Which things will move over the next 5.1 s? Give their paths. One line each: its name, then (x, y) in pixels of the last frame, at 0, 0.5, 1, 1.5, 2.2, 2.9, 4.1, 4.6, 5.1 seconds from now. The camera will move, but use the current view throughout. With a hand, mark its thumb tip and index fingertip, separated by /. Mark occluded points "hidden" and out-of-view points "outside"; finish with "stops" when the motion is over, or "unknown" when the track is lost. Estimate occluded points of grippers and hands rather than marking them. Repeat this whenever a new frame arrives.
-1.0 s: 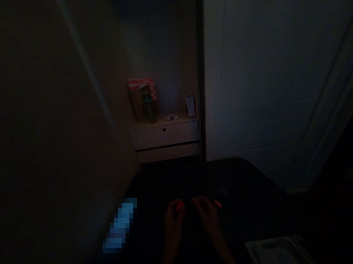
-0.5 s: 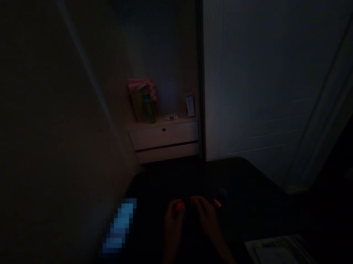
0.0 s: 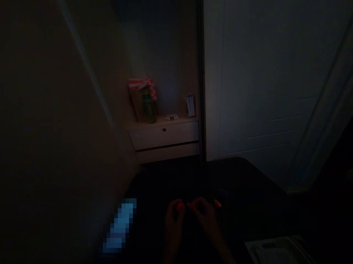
small red and dark plastic toy: (180, 206) (180, 205) (180, 206) (181, 206) (186, 208) (186, 210) stops
left hand: (183, 205)/(182, 202) (184, 204)/(182, 202) (184, 205)/(181, 202) (185, 204)/(184, 202) (187, 206)/(188, 203) (186, 204)/(187, 205) (185, 204)/(188, 209) (184, 203)/(187, 211) (184, 203)/(187, 214)
right hand: (189, 203)/(191, 208) (191, 201)/(188, 199) (192, 200)/(188, 205) (194, 198)/(192, 202) (190, 202)/(188, 201) (188, 204)/(187, 204) (189, 204)/(187, 207) (187, 205)/(185, 204) (187, 205)/(187, 209)

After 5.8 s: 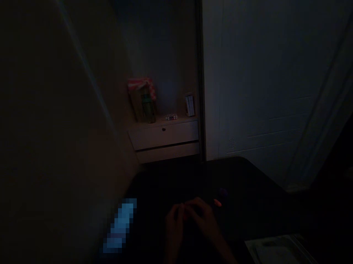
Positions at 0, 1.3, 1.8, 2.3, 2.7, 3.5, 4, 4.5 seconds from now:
left hand: (184, 204)/(186, 213) (183, 203)/(187, 211) (185, 204)/(187, 208) (184, 204)/(186, 211) (185, 204)/(187, 209) (183, 203)/(183, 209) (177, 203)/(179, 203) (182, 203)/(180, 208)

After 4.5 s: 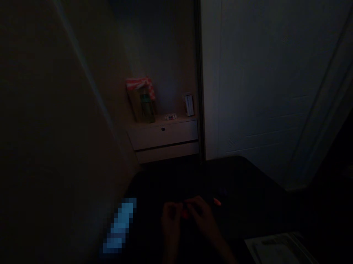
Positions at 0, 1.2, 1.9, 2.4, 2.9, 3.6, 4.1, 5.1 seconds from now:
small red and dark plastic toy: (185, 213) (185, 213) (185, 208) (186, 205) (186, 203) stops
right hand: (188, 203)/(185, 203) (188, 216)/(182, 196) (187, 208)/(184, 199) (189, 202)/(185, 200) stops

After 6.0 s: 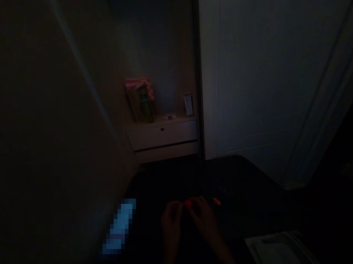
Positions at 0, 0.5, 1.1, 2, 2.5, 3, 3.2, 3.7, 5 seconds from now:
left hand: (182, 204)/(180, 204) (182, 204)/(180, 207) (183, 204)/(181, 208) (186, 205)/(181, 208) (177, 202)/(180, 204) (184, 204)/(180, 210) (180, 203)/(182, 211) (180, 204)/(180, 203) (181, 203)/(183, 204)

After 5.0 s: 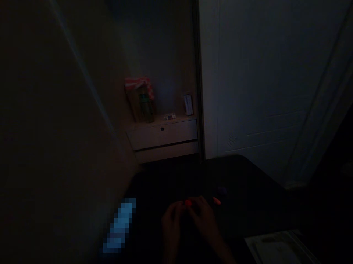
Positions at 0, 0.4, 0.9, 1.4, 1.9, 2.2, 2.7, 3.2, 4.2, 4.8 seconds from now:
left hand: (181, 203)/(183, 204) (184, 205)/(182, 206) (177, 203)/(179, 200) (182, 204)/(181, 205) (174, 202)/(179, 203) (171, 202)/(179, 209) (183, 203)/(180, 207) (182, 204)/(181, 203) (171, 203)/(173, 200) (177, 202)/(179, 210)

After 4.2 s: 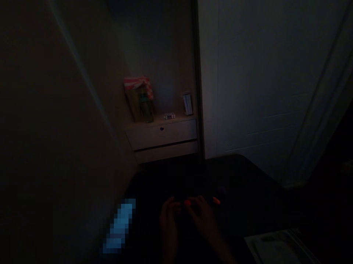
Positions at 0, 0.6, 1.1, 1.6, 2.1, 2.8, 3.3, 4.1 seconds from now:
left hand: (171, 203)/(172, 199) (176, 202)/(179, 209) (175, 202)/(176, 200) (180, 202)/(180, 206) (183, 203)/(180, 207) (183, 203)/(178, 210) (182, 203)/(178, 211) (180, 203)/(179, 203)

